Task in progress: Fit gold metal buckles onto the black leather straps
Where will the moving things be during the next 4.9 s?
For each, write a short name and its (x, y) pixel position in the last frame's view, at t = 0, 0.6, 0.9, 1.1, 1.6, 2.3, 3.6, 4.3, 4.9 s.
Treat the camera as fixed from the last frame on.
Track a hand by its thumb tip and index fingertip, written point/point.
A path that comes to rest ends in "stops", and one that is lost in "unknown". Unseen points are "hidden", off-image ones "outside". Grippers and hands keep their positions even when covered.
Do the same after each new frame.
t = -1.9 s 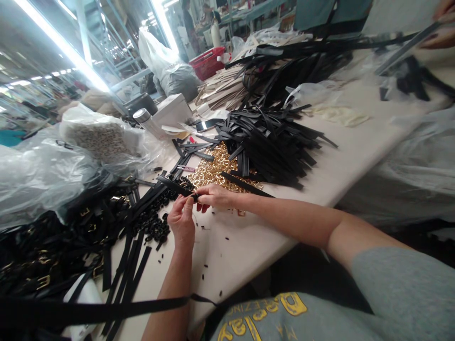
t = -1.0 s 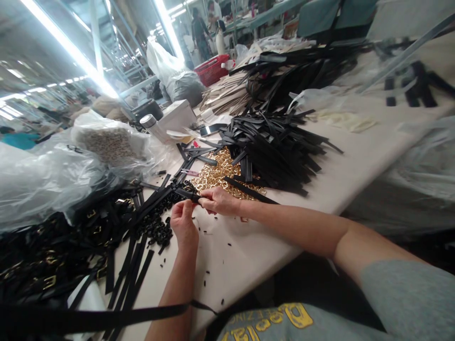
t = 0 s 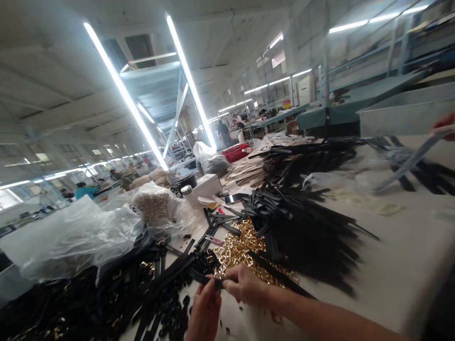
left hand: (216, 282)/(211, 277) (216, 276)/(213, 276) (220, 284)/(217, 273) (223, 285)/(218, 273) (213, 274)/(217, 272) (216, 280)/(219, 271) (214, 280)/(217, 274) (212, 285)/(215, 278) (215, 284)/(214, 276)
right hand: (226, 285)/(230, 294) (222, 283)/(230, 291) (222, 282)/(232, 294) (222, 281)/(230, 295) (222, 281)/(230, 293) (218, 275)/(229, 292) (223, 280)/(232, 291) (224, 285)/(233, 293) (219, 286)/(228, 290)

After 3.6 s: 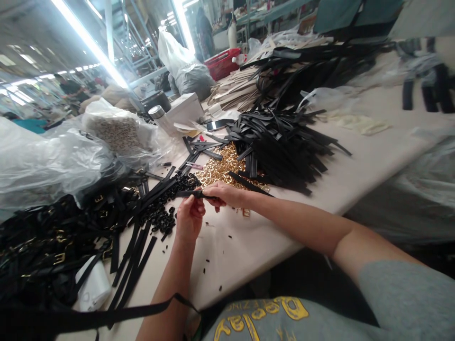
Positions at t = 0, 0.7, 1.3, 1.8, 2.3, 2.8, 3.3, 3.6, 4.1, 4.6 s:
black leather strap with buckle: (193, 194) (190, 196) (187, 193) (185, 191) (186, 193) (179, 197) hidden hidden hidden hidden
left hand: (194, 195)/(198, 191) (192, 199)/(195, 193) (196, 198)/(195, 193) (195, 198)/(192, 193) (194, 196)/(195, 192) (178, 196)/(180, 197) (3, 251)/(26, 248) (143, 208)/(135, 205) (185, 207)/(176, 195) (184, 206)/(179, 196)
right hand: (203, 195)/(212, 202) (204, 198)/(213, 203) (200, 199)/(209, 201) (200, 198)/(200, 199) (201, 197)/(201, 199) (202, 202)/(203, 201) (200, 202)/(203, 202) (201, 192)/(203, 193) (220, 141)/(229, 154) (247, 184)/(249, 185)

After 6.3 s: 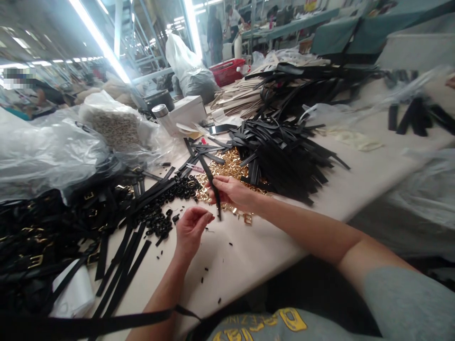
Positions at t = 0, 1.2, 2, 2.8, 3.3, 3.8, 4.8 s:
black leather strap: (212, 184) (210, 202) (214, 205) (215, 196) (207, 205) (209, 207) (211, 208)
left hand: (209, 215)/(204, 213) (197, 210)/(192, 200) (206, 212)/(205, 207) (207, 216)/(209, 221) (200, 210)/(202, 215) (178, 220)/(179, 223) (185, 225)/(184, 226)
right hand: (209, 180)/(207, 187) (209, 206)/(209, 203) (212, 208)/(212, 207) (216, 199)/(218, 198) (207, 211)/(205, 206) (207, 207)/(212, 207) (207, 210)/(210, 209)

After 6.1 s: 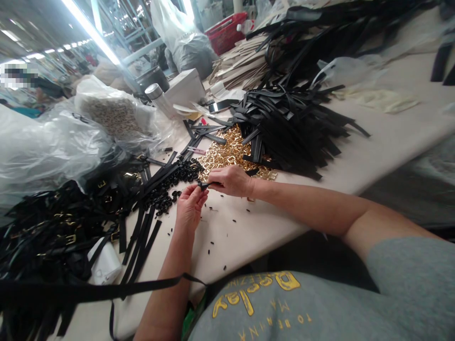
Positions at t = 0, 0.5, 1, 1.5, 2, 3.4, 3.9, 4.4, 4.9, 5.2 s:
black leather strap: (212, 185) (209, 186) (209, 189) (211, 162) (215, 157) (206, 173) (210, 176) (207, 177) (207, 173) (211, 178)
gold metal buckle: hidden hidden hidden hidden hidden (197, 180) (204, 180) (199, 178) (202, 172) (208, 177)
left hand: (201, 187)/(197, 187) (214, 191)/(210, 189) (196, 191)/(195, 192) (190, 193)/(189, 193) (216, 170)/(214, 168) (196, 181)/(195, 181) (211, 184)/(201, 176) (198, 179)/(194, 178) (203, 180)/(198, 176) (208, 181)/(205, 176)
right hand: (208, 185)/(212, 185) (206, 186)/(201, 178) (209, 189)/(217, 188) (215, 162)/(220, 165) (218, 158)/(218, 159) (208, 178)/(210, 183) (209, 182)/(215, 184) (210, 181)/(212, 186) (210, 184)/(212, 188) (211, 185)/(210, 190)

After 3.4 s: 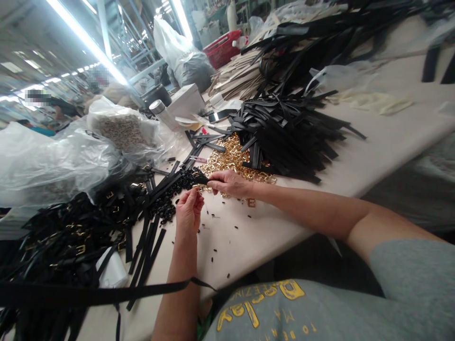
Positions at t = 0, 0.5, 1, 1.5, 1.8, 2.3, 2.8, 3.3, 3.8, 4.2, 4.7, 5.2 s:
black leather strap: (207, 181) (211, 184) (207, 185) (208, 182) (211, 186) (205, 187) (209, 188) (212, 192) (204, 192) (199, 191) stops
gold metal buckle: (198, 189) (205, 188) (200, 186) (203, 181) (208, 185) (203, 185) (207, 186) (210, 187) (213, 189) (207, 188) stops
left hand: (197, 190)/(197, 190) (211, 192)/(202, 184) (199, 187)/(195, 186) (203, 188)/(200, 185) (208, 189)/(206, 184) (209, 188)/(206, 186) (208, 190)/(208, 191) unknown
right hand: (208, 186)/(211, 190) (210, 190)/(215, 191) (210, 189)/(213, 193) (211, 192)/(213, 195) (212, 193)/(211, 197) (211, 196)/(210, 200) (212, 194)/(214, 200) (216, 197)/(217, 194) (220, 189)/(221, 190) (214, 190)/(214, 192) (212, 190)/(215, 194) (209, 190)/(216, 194)

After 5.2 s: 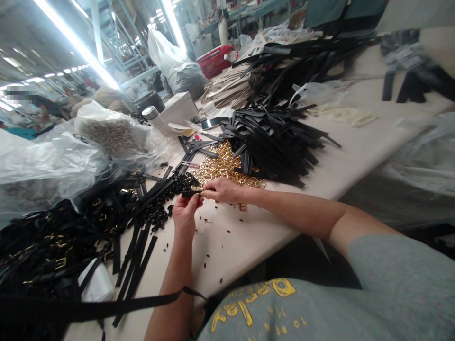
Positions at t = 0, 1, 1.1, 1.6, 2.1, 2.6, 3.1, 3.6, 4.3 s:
black leather strap: (192, 193) (197, 190) (196, 192) (202, 197) (204, 198) (203, 194) (199, 179) (186, 172) (188, 180)
left hand: (199, 194)/(194, 192) (199, 195)/(197, 195) (198, 195)/(196, 195) (204, 198)/(204, 192) (205, 201)/(202, 196) (201, 196)/(198, 196) (202, 195)/(200, 192) (176, 209)/(175, 210) (178, 210)/(181, 204)
right hand: (201, 194)/(208, 199) (205, 192)/(215, 197) (206, 193)/(215, 197) (209, 199)/(214, 202) (205, 192)/(217, 191) (206, 180)/(212, 180) (197, 195)/(196, 194) (199, 187)/(200, 192) (196, 193)/(202, 197)

